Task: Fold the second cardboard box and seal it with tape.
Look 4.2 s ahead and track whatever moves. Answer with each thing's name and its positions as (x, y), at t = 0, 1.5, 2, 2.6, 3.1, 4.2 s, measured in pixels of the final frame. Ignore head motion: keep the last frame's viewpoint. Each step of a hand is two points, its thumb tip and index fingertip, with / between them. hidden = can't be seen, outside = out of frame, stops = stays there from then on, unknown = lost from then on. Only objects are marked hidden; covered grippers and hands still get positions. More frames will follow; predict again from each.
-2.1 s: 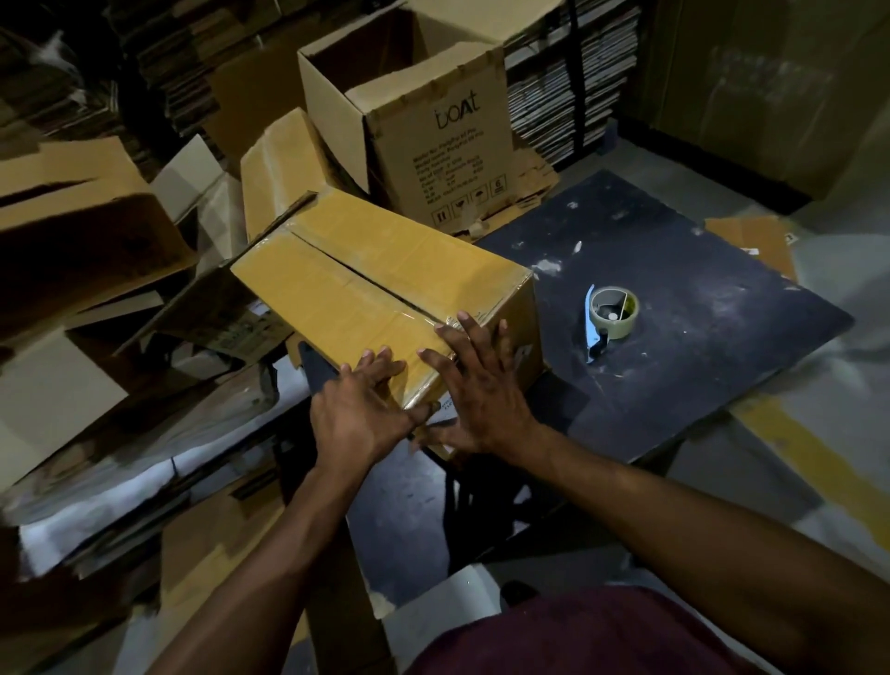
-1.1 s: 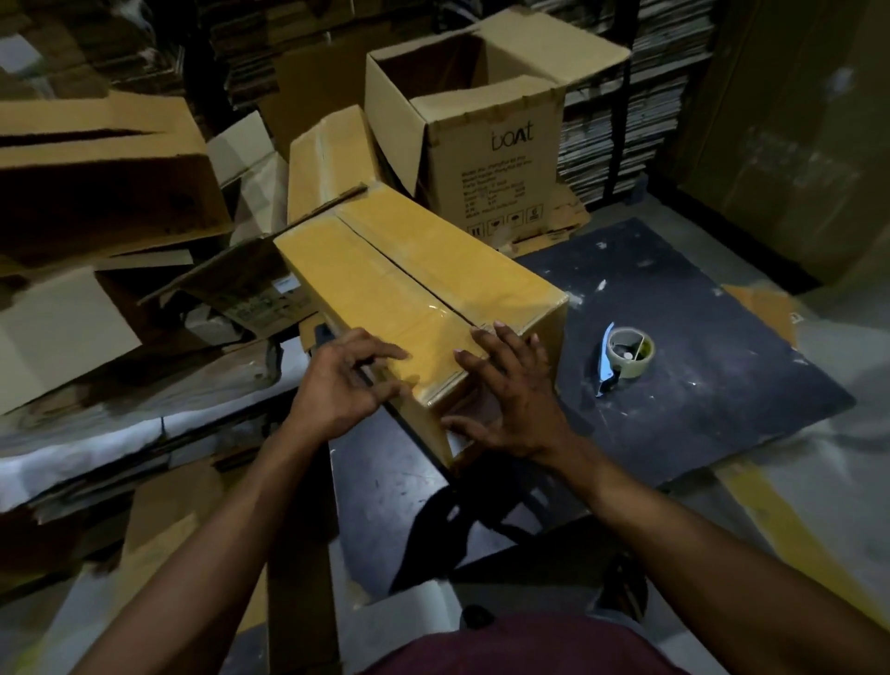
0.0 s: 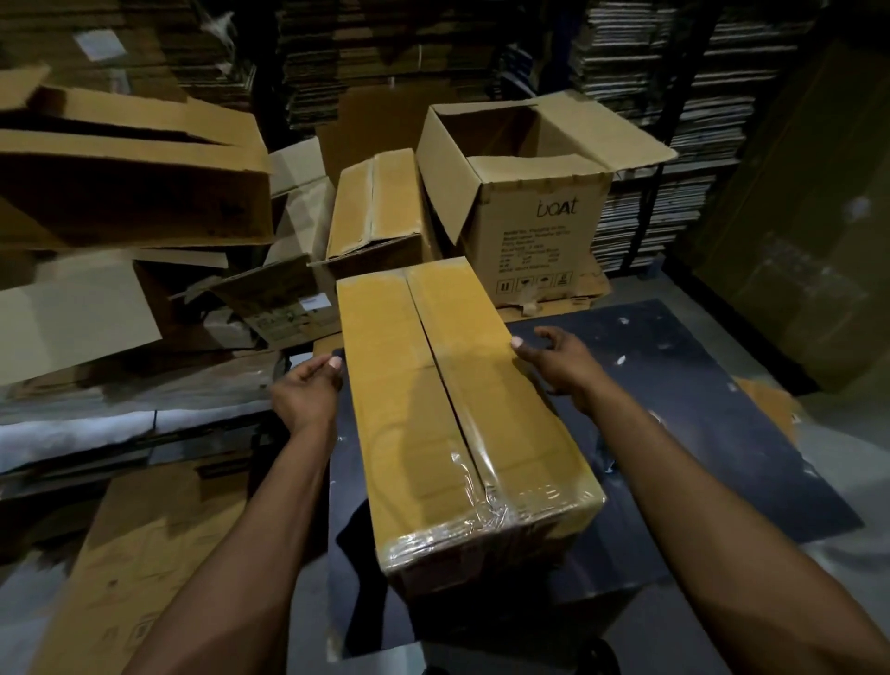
yellow taped cardboard box: (456, 411) (883, 356) outside outside (831, 376) (789, 367)
left hand: (339, 362)/(334, 359) (858, 242)/(814, 241) outside outside (814, 361)/(799, 358) (829, 378)/(823, 373)
right hand: (512, 337)/(536, 327) outside outside outside (877, 386)/(871, 382) (885, 402)/(875, 400)

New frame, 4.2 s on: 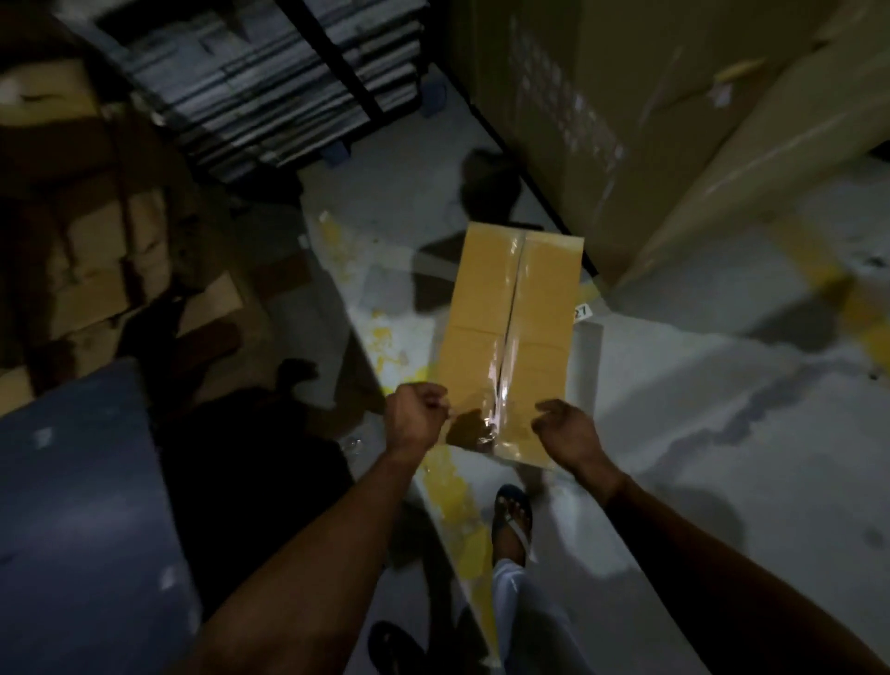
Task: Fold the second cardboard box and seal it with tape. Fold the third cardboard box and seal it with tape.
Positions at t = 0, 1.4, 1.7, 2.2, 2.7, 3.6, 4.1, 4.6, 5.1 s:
left hand: (447, 415)/(445, 401) outside outside outside outside outside outside outside outside
right hand: (535, 426)/(534, 414) outside outside outside outside unknown

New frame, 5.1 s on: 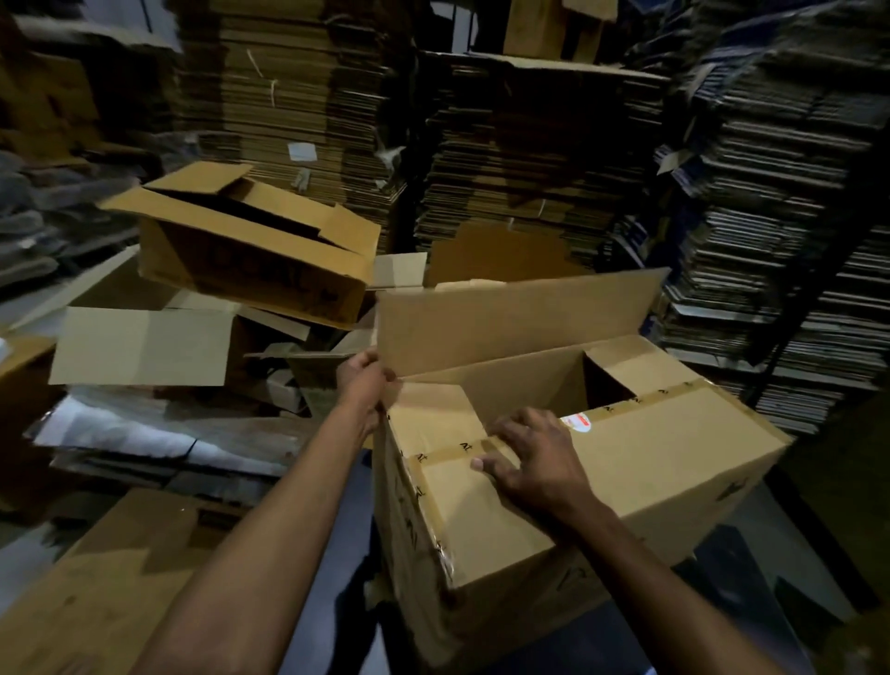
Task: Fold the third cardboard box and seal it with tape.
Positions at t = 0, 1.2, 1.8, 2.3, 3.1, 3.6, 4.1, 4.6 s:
large brown boAt cardboard box with round sticker: (563, 466) (557, 512) (568, 524) (577, 527) (590, 522) (566, 516) (553, 509) (557, 510)
blue tape dispenser with clear tape roll: outside outside outside outside (656, 595) (482, 407) (460, 421) (441, 424)
left hand: (391, 379)/(397, 354) (474, 486)/(449, 426) (613, 523)/(535, 444) (612, 523)/(537, 444) (510, 487)/(455, 422) (440, 483)/(396, 424) (387, 402)/(385, 386) (385, 406)/(397, 423)
right hand: (476, 456)/(487, 428) (577, 464)/(588, 438) (680, 670)/(666, 653) outside (667, 566)/(684, 542) (495, 399)/(495, 371) (483, 420)/(471, 390) (453, 430)/(426, 391)

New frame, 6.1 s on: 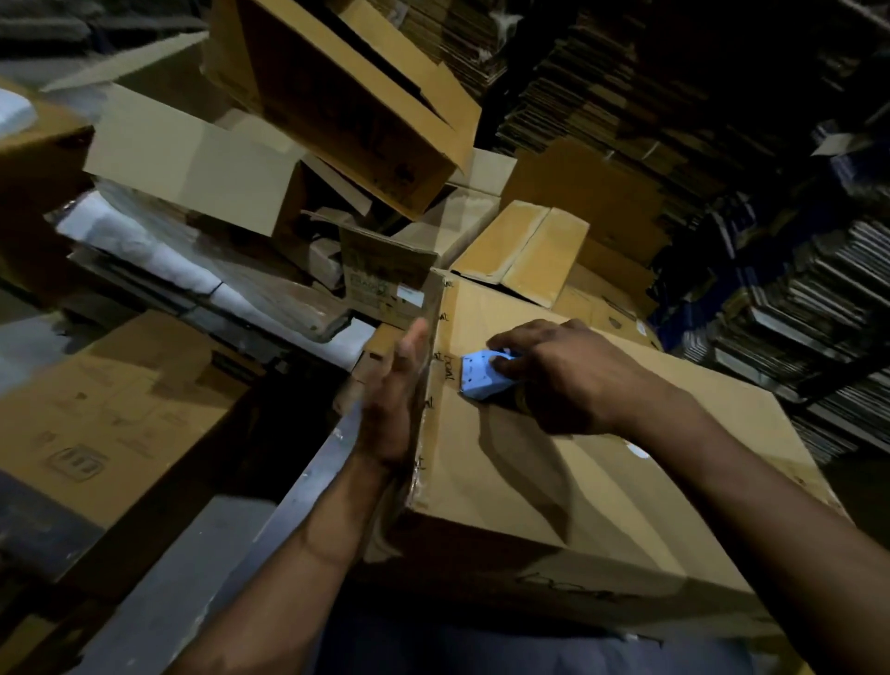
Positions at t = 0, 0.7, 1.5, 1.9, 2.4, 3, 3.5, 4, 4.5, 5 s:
large brown boAt cardboard box with round sticker: (605, 466) (608, 478) (647, 481) (640, 485) (593, 460) (601, 481) (607, 495) (567, 470) (551, 469) (558, 465)
blue tape dispenser with clear tape roll: (501, 379) (509, 379) (529, 397) (555, 396) (537, 406) (657, 403) (611, 445) (569, 422) (654, 478) (685, 469)
left hand: (416, 338)/(425, 326) (422, 344)/(432, 317) (522, 474)/(485, 336) (497, 443)/(477, 339) (453, 403)/(446, 312) (452, 402)/(449, 313) (474, 414)/(452, 319) (506, 458)/(507, 373) (485, 447)/(495, 367) (577, 510)/(590, 408)
right hand: (518, 394)/(485, 363) (525, 388)/(490, 360) (545, 396)/(509, 374) (574, 403)/(521, 374) (535, 401)/(495, 370) (651, 397)/(594, 364) (615, 444)/(568, 417) (566, 425)/(525, 387) (666, 481)/(607, 442) (686, 452)/(627, 425)

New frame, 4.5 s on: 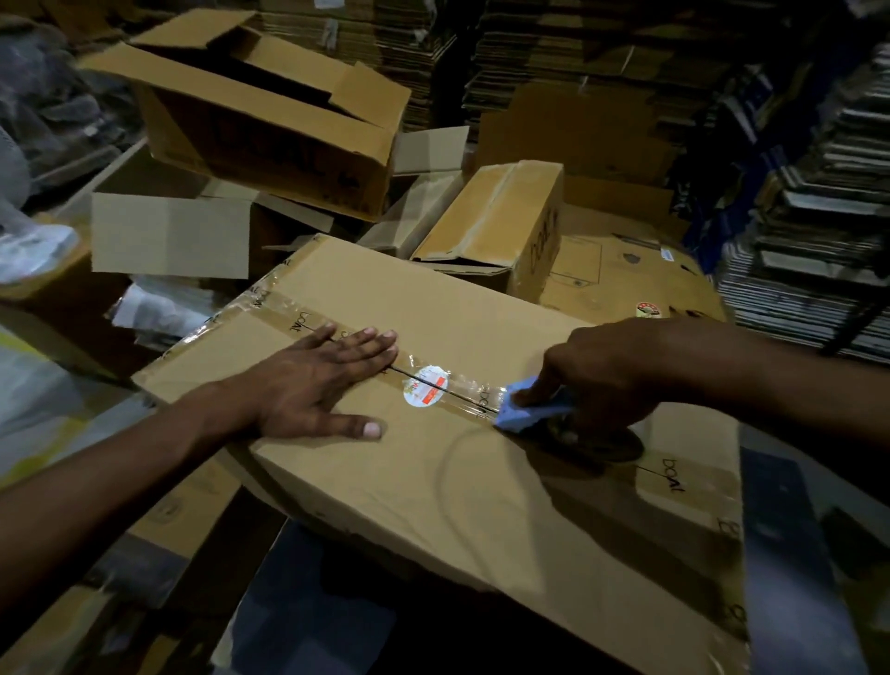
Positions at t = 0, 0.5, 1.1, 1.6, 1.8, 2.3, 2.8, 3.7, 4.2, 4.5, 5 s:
large brown boAt cardboard box with round sticker: (459, 431) (450, 426) (455, 429) (456, 426) (455, 427) (470, 429) (495, 438) (568, 442) (596, 457) (607, 461) (637, 480)
blue tape dispenser with clear tape roll: (559, 418) (579, 400) (568, 433) (691, 470) (709, 455) (681, 485) (803, 528) (824, 568) (773, 544) (783, 652) (673, 629)
left hand: (376, 424)/(397, 345) (485, 467)/(501, 361) (509, 496)/(524, 383) (606, 586)/(594, 425) (621, 576)/(587, 402) (635, 590)/(614, 432) (707, 632)/(653, 446) (719, 611)/(725, 460) (753, 599)/(737, 490) (755, 611)/(721, 494) (849, 568)/(824, 530)
right hand: (565, 418)/(511, 391) (573, 383)/(519, 370) (570, 422)/(522, 400) (700, 458)/(625, 440) (719, 452)/(639, 420) (700, 484)/(630, 453) (830, 537)/(729, 491) (874, 590)/(782, 527) (798, 558)/(760, 527) (778, 641)/(799, 647) (704, 625)/(667, 589)

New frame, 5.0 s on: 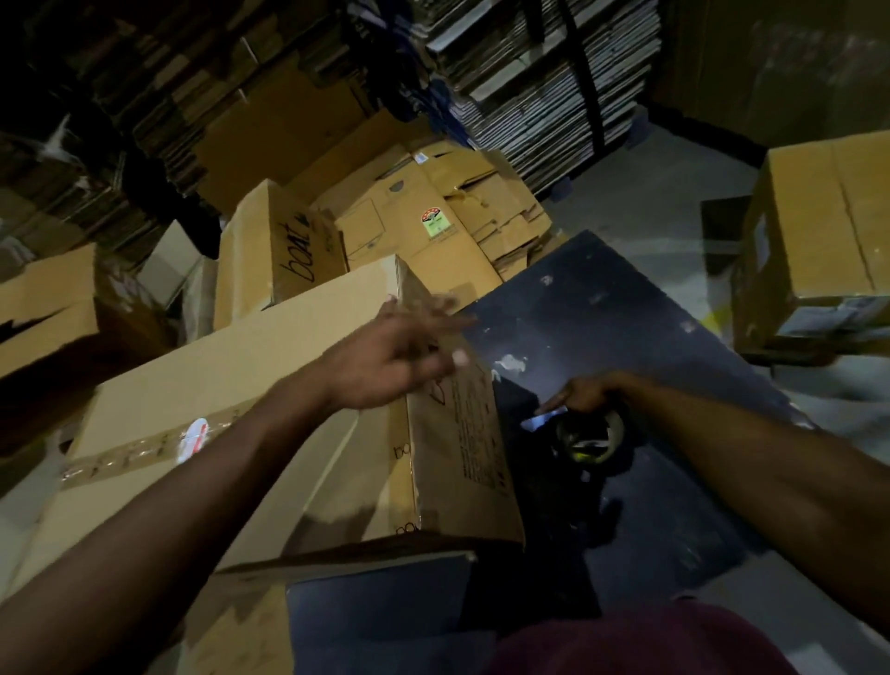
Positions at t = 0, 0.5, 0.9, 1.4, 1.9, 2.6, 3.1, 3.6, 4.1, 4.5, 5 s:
large brown boAt cardboard box with round sticker: (285, 438) (287, 426) (280, 427) (276, 430) (210, 476) outside outside outside (26, 580) (178, 502) (174, 542)
left hand: (467, 349)/(480, 322) (385, 338)/(383, 307) (385, 339)/(384, 309) (386, 338)/(386, 309) (198, 411)/(182, 382) outside outside/(78, 488) outside (171, 572)/(165, 498) (121, 550)/(90, 534) (241, 538)/(168, 574)
right hand: (574, 416)/(545, 413) (451, 287)/(450, 273) (455, 336)/(469, 315) (439, 320)/(457, 293) (386, 334)/(361, 287) (15, 605)/(53, 528) (27, 588)/(65, 510) (36, 543)/(63, 498) (214, 505)/(252, 411) (144, 594)/(147, 525) (320, 368)/(358, 320)

